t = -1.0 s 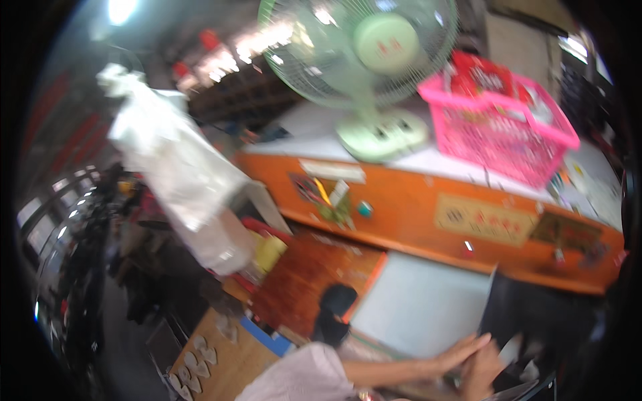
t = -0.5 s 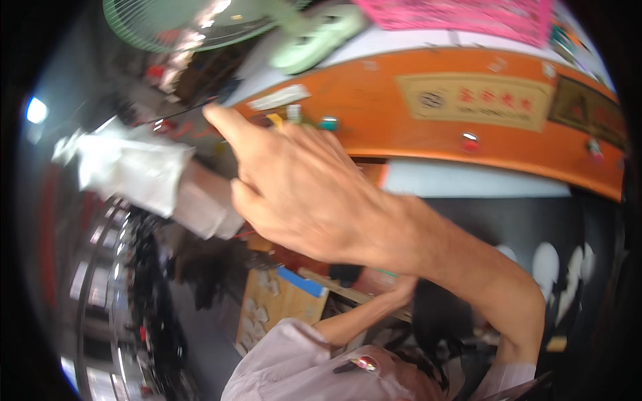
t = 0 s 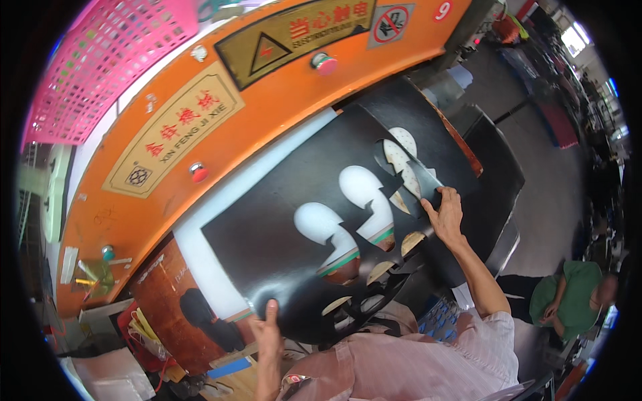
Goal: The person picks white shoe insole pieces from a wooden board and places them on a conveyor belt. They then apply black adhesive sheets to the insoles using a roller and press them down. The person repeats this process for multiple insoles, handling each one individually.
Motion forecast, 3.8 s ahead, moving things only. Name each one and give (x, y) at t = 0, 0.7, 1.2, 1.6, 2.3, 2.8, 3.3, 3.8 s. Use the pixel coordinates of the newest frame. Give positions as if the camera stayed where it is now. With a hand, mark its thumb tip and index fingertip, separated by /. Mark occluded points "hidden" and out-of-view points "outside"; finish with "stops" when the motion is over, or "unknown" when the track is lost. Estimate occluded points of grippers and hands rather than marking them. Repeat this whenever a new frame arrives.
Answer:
black sheet with cut-outs: (326, 226) (315, 238) (300, 242) (299, 229) (343, 242) (327, 231) stops
left hand: (273, 302)/(265, 295) (216, 289)/(224, 294) (195, 271)/(200, 273) (231, 309)/(220, 304) (415, 253)/(413, 246) (211, 218)/(222, 212) (207, 176)/(214, 183) (417, 273)/(413, 270)
right hand: (427, 203)/(441, 193) (438, 172)/(444, 180) (379, 161)/(384, 166) (422, 198)/(422, 195) (424, 326)/(420, 325) (442, 302)/(439, 304) (417, 331)/(414, 333) (435, 352)/(432, 351)

